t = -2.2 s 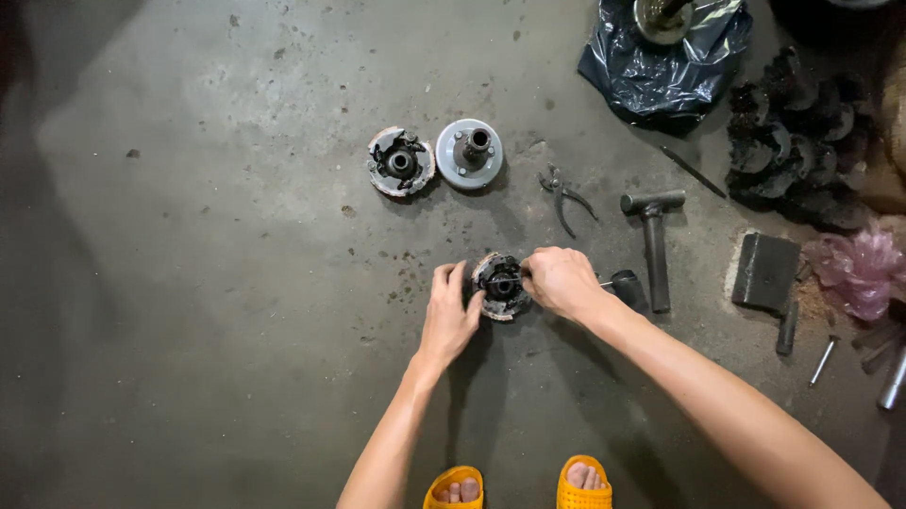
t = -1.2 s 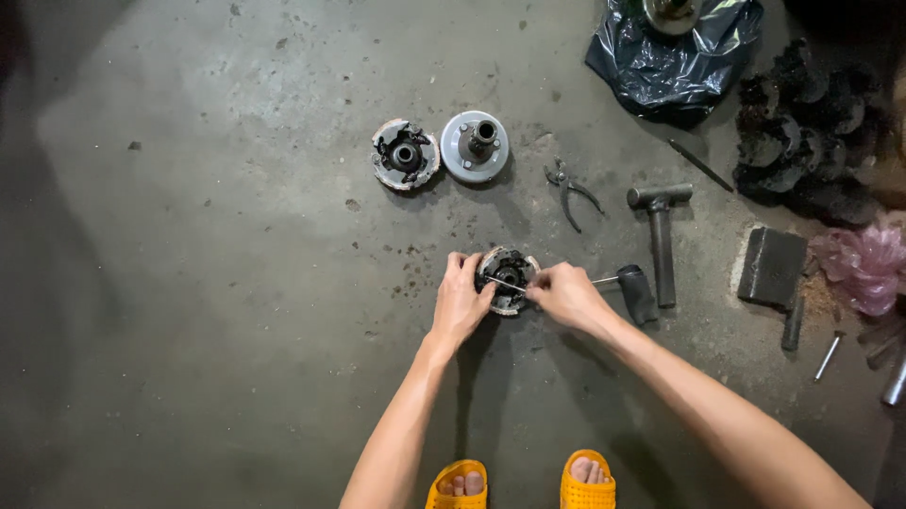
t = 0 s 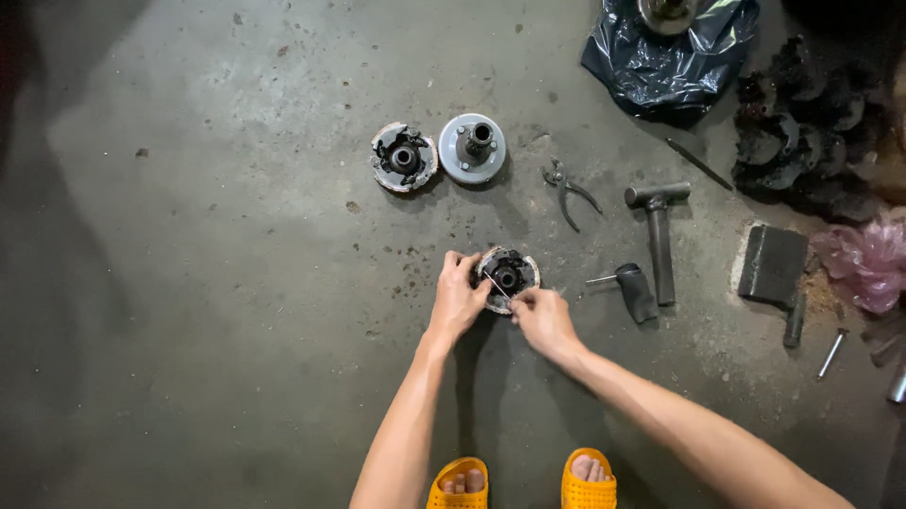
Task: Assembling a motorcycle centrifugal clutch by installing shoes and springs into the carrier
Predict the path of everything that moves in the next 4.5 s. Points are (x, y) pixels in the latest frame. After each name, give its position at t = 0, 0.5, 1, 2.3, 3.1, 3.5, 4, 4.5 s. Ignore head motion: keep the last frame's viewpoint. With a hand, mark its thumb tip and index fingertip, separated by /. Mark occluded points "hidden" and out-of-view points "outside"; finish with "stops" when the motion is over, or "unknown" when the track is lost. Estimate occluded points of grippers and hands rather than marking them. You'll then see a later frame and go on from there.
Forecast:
clutch carrier with shoes: (507, 279) (504, 285) (509, 305) (508, 269) (510, 271) (496, 265) (498, 269) (515, 269)
thin metal spring hook: (498, 287) (503, 289) hidden (518, 258) (500, 272) hidden hidden hidden
left hand: (489, 284)/(481, 258) (492, 285)/(481, 269) (485, 277)/(482, 270) (515, 309)/(478, 244) (492, 271)/(485, 252) (486, 254)/(482, 243) (482, 266)/(471, 251) (484, 284)/(460, 252)
right hand: (515, 307)/(511, 305) (519, 296)/(515, 300) (482, 259)/(492, 266) (536, 258)/(543, 265) (520, 288)/(513, 290) (509, 256)/(507, 259) (520, 217)/(522, 220) (548, 275)/(546, 272)

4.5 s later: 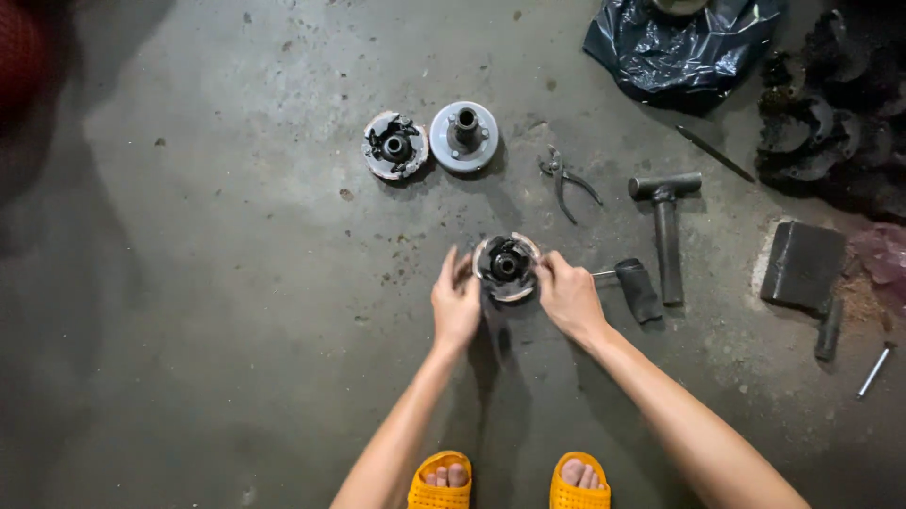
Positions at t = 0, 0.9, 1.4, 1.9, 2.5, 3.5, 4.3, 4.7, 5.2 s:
clutch carrier with shoes: (507, 266) (503, 259) (501, 265) (495, 273) (500, 268) (490, 241) stops
pliers: (565, 181) (565, 181) (565, 181) (565, 181) (565, 181) (543, 238) (544, 245) (553, 237) (545, 237)
left hand: (475, 280)/(453, 248) (486, 263)/(477, 233) (483, 262)/(479, 244) (487, 260)/(477, 245) (487, 266)/(474, 247) (507, 269)/(471, 214) (510, 273)/(475, 216) (504, 274)/(473, 207) (506, 266)/(470, 212)
right hand: (540, 272)/(539, 269) (517, 278)/(517, 275) (510, 288)/(503, 283) (488, 248)/(495, 241) (582, 225)/(592, 202) (533, 229)/(533, 241) (528, 229)/(519, 236) (553, 224)/(538, 228) (530, 224)/(524, 241)

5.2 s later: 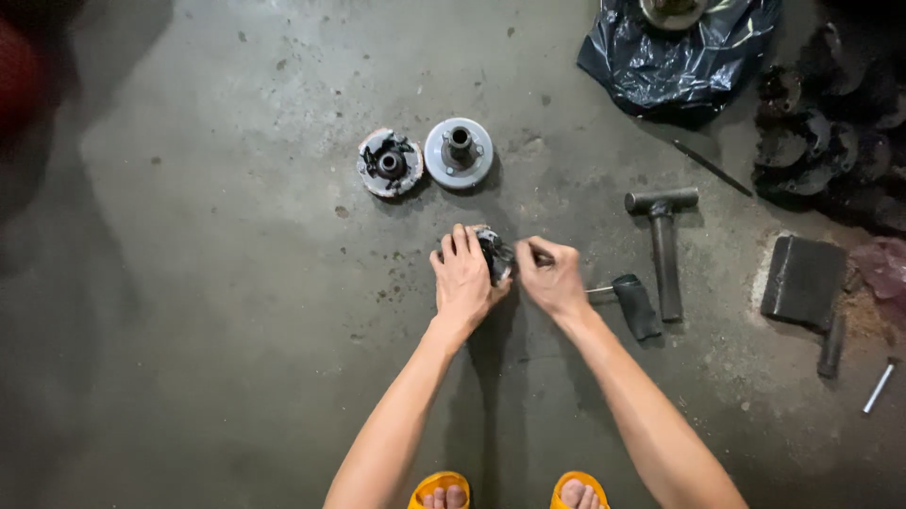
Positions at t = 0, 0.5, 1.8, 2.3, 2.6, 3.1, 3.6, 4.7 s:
pliers: (538, 257) (546, 251) (790, 234) stops
tool with thick black grip and metal shaft: (634, 305) (634, 305) (739, 298) (707, 286) (724, 292) (722, 289) (722, 289) hidden
metal hammer: (664, 240) (664, 240) (664, 240) (664, 240) (664, 240) (664, 240) (664, 240) (712, 180)
thin black chisel rod: (712, 168) (712, 168) (712, 168) (712, 168) (712, 168) (712, 168) (721, 128) (757, 212)
right hand: (525, 244)/(519, 261) (531, 230)/(515, 231) (633, 278)/(641, 276) (712, 289)/(715, 286) (706, 302)/(725, 289) (722, 190)/(729, 172) (731, 160)/(748, 156) (697, 209)/(713, 214)

